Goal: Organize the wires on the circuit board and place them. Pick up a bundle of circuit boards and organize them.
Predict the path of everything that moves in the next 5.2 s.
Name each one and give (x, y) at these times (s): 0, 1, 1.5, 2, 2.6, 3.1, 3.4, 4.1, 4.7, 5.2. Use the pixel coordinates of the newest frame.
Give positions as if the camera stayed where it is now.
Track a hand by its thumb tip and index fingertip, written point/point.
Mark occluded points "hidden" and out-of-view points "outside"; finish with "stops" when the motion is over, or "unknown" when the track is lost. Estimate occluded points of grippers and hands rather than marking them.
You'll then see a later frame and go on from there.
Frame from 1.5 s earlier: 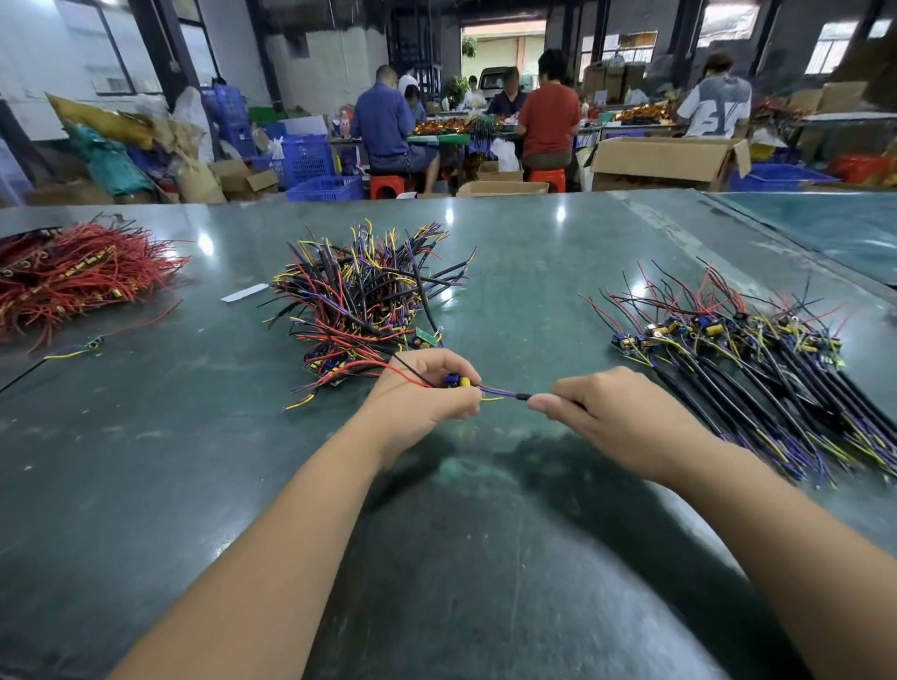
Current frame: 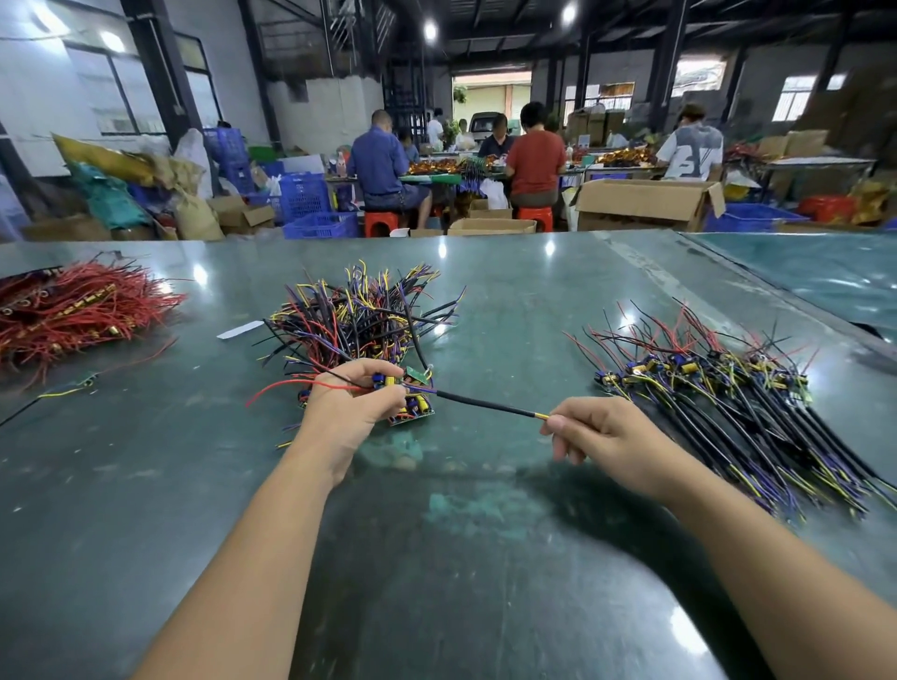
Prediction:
small circuit board with wires: (390, 383) (465, 406) (481, 415) (549, 334) hidden hidden hidden hidden hidden hidden
small circuit board with wires: (416, 374) (416, 374) (416, 374) (416, 374) (416, 374) (416, 374) (406, 396) (515, 406) (528, 408) (513, 425)
left hand: (400, 391)/(401, 375) (429, 359)/(473, 389) (344, 346)/(385, 384) (308, 346)/(353, 368) (359, 357)/(384, 372) (398, 414)/(386, 376) (407, 405)/(395, 380) (500, 419)/(496, 413) (474, 416)/(504, 413) (486, 410)/(505, 403)
right hand: (549, 420)/(545, 440) (498, 422)/(492, 421) (515, 434)/(509, 459) (578, 365)/(558, 378) (766, 328)/(753, 316) (571, 431)/(538, 429) (562, 431)/(529, 433) (522, 392)/(511, 403) (528, 401)/(525, 377) (513, 414)/(519, 406)

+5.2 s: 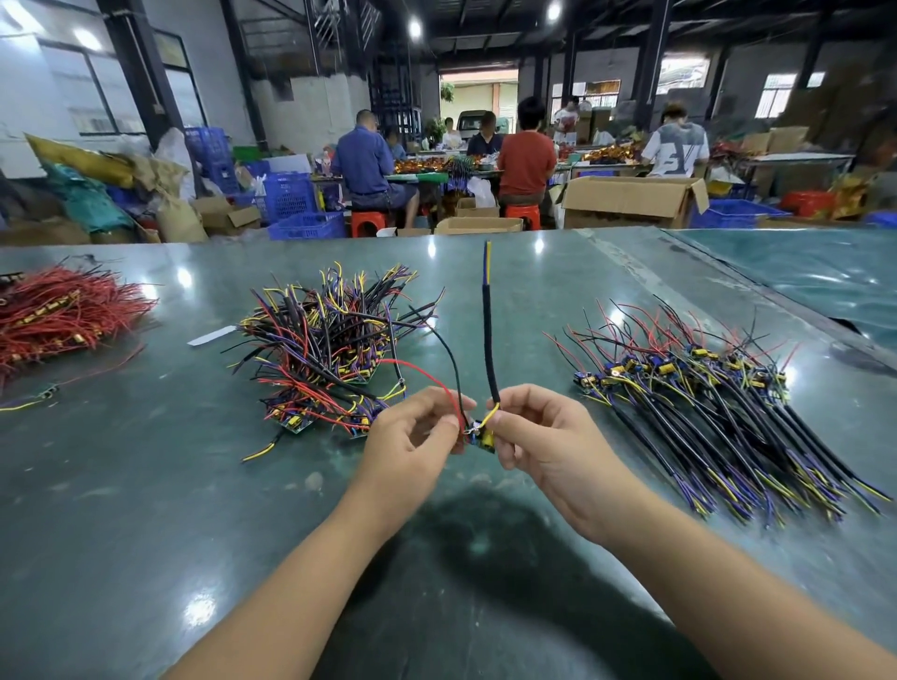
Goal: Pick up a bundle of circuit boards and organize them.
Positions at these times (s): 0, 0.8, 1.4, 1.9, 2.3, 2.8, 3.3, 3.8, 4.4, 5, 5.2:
small circuit board with wires: (481, 435) (483, 449) (475, 458) (490, 483) (494, 459) (492, 450) (483, 455) (483, 457) (500, 457) (543, 452) (525, 450)
left hand: (458, 417)/(476, 410) (462, 407)/(493, 420) (409, 380)/(438, 385) (358, 363)/(390, 370) (422, 380)/(430, 380) (468, 430)/(463, 421) (472, 422)/(481, 416) (451, 406)/(461, 406) (396, 380)/(400, 381) (417, 414)/(420, 413) (395, 392)/(398, 389)
right hand: (486, 421)/(491, 412) (474, 429)/(458, 428) (462, 441)/(462, 447) (476, 479)/(483, 484) (480, 440)/(482, 448) (477, 433)/(480, 441) (472, 435)/(474, 445) (472, 439)/(474, 446) (488, 445)/(488, 450) (530, 442)/(531, 447) (513, 443)/(513, 447)

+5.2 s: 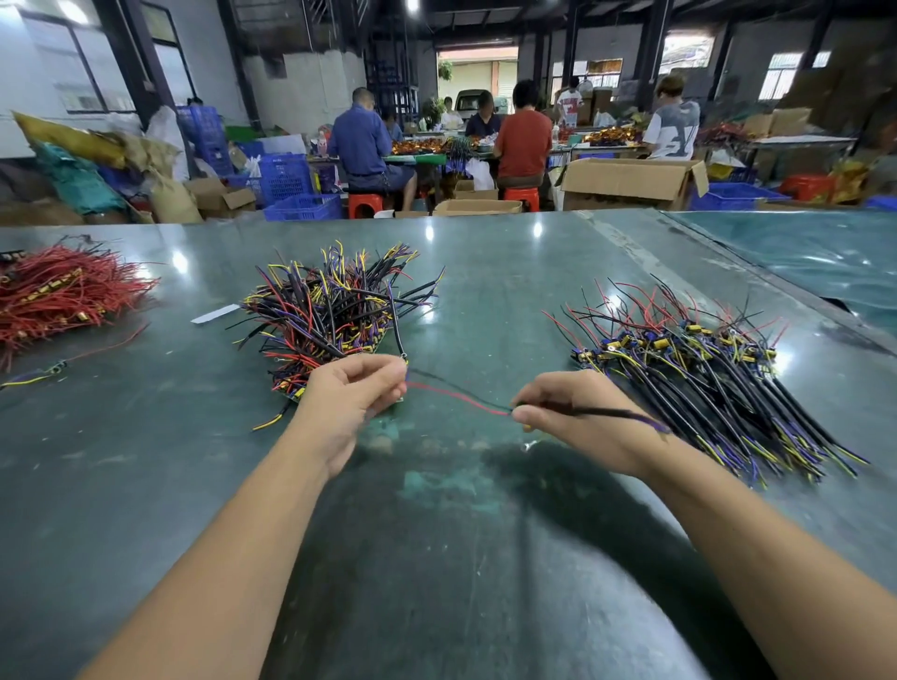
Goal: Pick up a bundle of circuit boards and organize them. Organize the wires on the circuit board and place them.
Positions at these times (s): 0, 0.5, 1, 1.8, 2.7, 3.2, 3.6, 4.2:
small circuit board with wires: (526, 416) (499, 412) (486, 411) (463, 394) (466, 393) (464, 397) (466, 396) (429, 382)
left hand: (400, 365)/(403, 362) (473, 372)/(479, 362) (466, 399)/(479, 400) (451, 379)/(468, 382) (461, 381)/(463, 376) (481, 396)/(474, 386) (465, 382)/(474, 382) (448, 384)/(443, 373)
right hand: (513, 412)/(514, 417) (485, 398)/(503, 398) (481, 405)/(487, 405) (498, 398)/(494, 395) (501, 402)/(497, 392) (501, 396)/(508, 385) (487, 389)/(510, 380) (524, 363)/(523, 357)

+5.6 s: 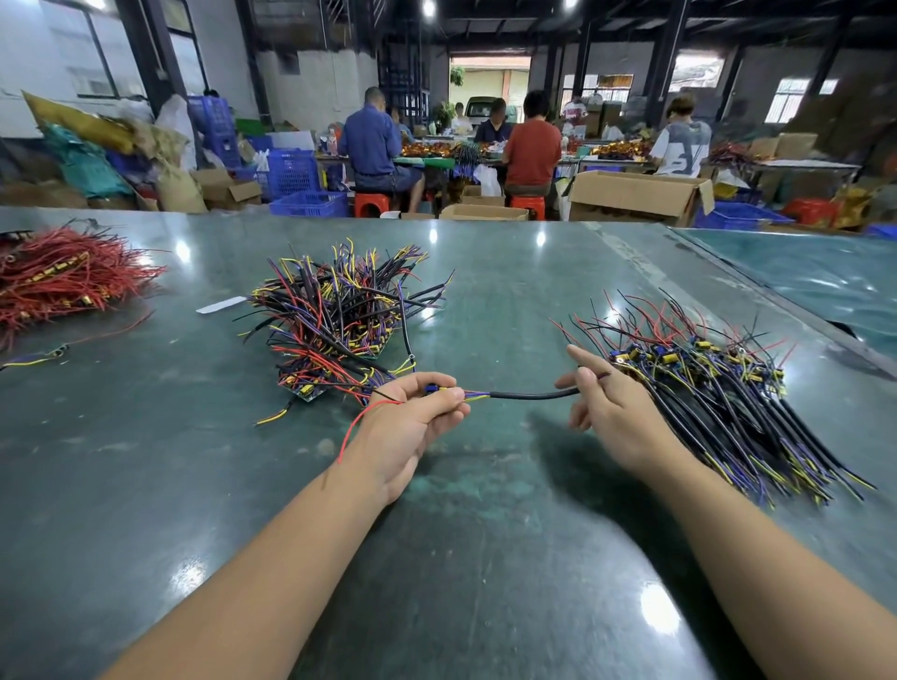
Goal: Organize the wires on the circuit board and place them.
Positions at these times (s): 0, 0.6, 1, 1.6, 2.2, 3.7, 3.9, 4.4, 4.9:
small circuit board with wires: (440, 393) (453, 390) (487, 382) (516, 380) (636, 316) hidden hidden hidden hidden
bundle of joined wired circuit boards: (367, 384) (367, 384) hidden hidden hidden (496, 420) (496, 406) (500, 385) (484, 404)
small circuit board with wires: hidden hidden hidden hidden hidden (509, 427) (511, 414) (514, 394) (501, 408)
small circuit board with wires: hidden hidden hidden hidden hidden (522, 433) (525, 420) (527, 401) (515, 412)
left hand: (461, 394)/(455, 384) (475, 388)/(471, 380) (412, 342)/(466, 378) (402, 353)/(408, 414) (408, 338)/(445, 405) (479, 431)/(491, 415) (481, 418)/(491, 396) (483, 398)/(497, 413) (484, 413)/(487, 396)
right hand: (581, 367)/(567, 343) (541, 363)/(505, 370) (532, 379)/(514, 381) (553, 379)/(542, 371) (661, 332)/(666, 336) (508, 409)/(498, 406) (514, 395)/(512, 396) (523, 374)/(516, 370) (503, 398)/(503, 402)

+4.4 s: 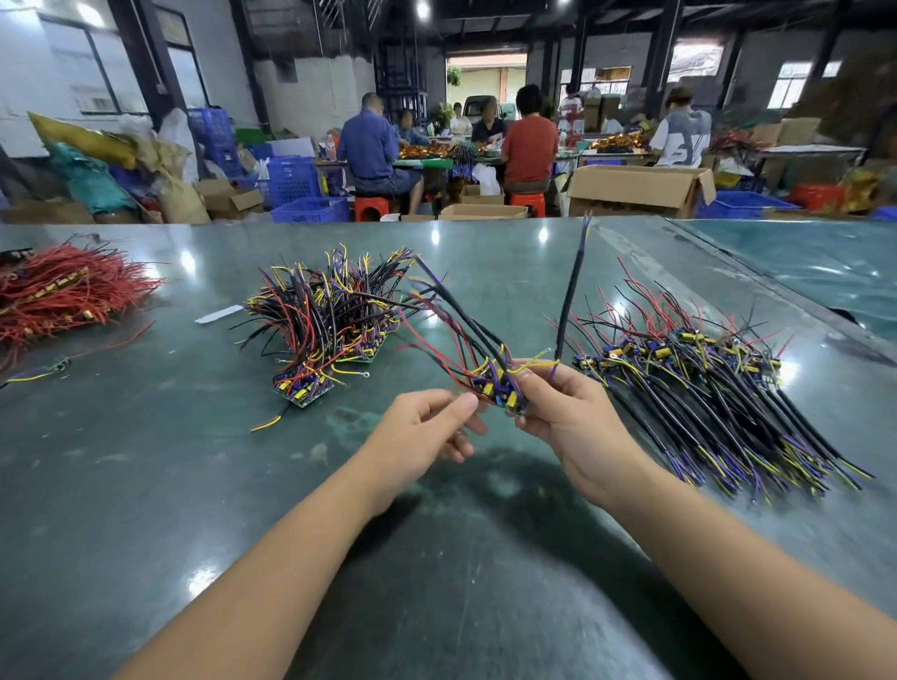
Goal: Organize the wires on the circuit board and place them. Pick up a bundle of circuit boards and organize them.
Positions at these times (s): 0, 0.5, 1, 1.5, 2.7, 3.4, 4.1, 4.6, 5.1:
bundle of joined wired circuit boards: (488, 386) (472, 405) (472, 407) (478, 407) (466, 422) (317, 363) (297, 368) (301, 380) (301, 380)
small circuit board with wires: (503, 394) (490, 409) (490, 412) (499, 411) (495, 424) (595, 344) (512, 397) (508, 418) (511, 431)
small circuit board with wires: (516, 401) (504, 411) (504, 415) (513, 414) (506, 428) (605, 348) (522, 403) (520, 432) (526, 437)
left hand: (472, 399)/(487, 414) (474, 414)/(476, 397) (475, 401)/(490, 404) (487, 422)/(494, 404) (475, 427)/(490, 415) (336, 354)/(335, 359) (321, 340)/(319, 398) (401, 360)/(407, 393) (488, 415)/(496, 416)
right hand: (511, 373)/(503, 370) (492, 398)/(491, 403) (497, 402)/(491, 405) (511, 399)/(501, 395) (498, 425)/(485, 416) (606, 334)/(602, 333) (518, 384)/(512, 385) (504, 400)/(495, 410) (498, 408)/(501, 421)

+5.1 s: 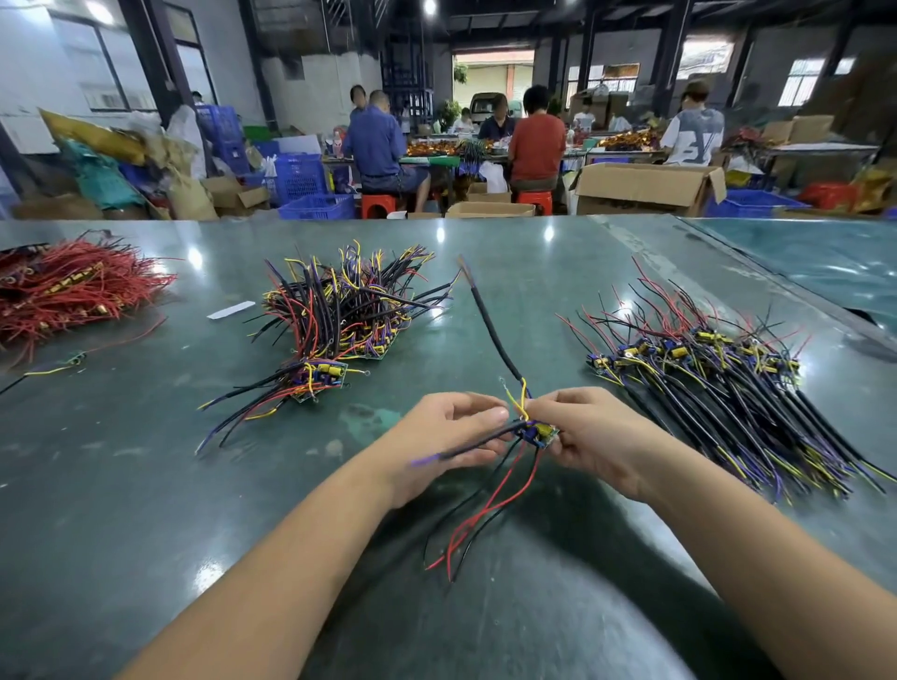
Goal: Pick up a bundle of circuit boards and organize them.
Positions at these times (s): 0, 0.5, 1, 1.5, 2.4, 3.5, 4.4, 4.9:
small circuit board with wires: (528, 429) (491, 405) (484, 408) (487, 408) (492, 406) (405, 352) (350, 356) (350, 356)
small circuit board with wires: (544, 435) (509, 408) (501, 412) (506, 411) (512, 409) (553, 392) (534, 382) (526, 382)
left hand: (506, 413)/(513, 414) (484, 412)/(503, 405) (490, 415)/(495, 408) (500, 423)/(504, 414) (500, 415)/(508, 417) (407, 350)/(415, 350) (530, 400)/(516, 427) (481, 388)/(490, 384)
right hand: (515, 405)/(518, 418) (512, 416)/(492, 397) (498, 414)/(492, 399) (503, 410)/(492, 402) (505, 418)/(498, 404) (551, 383)/(538, 383) (538, 367)/(543, 368) (528, 380)/(531, 376)

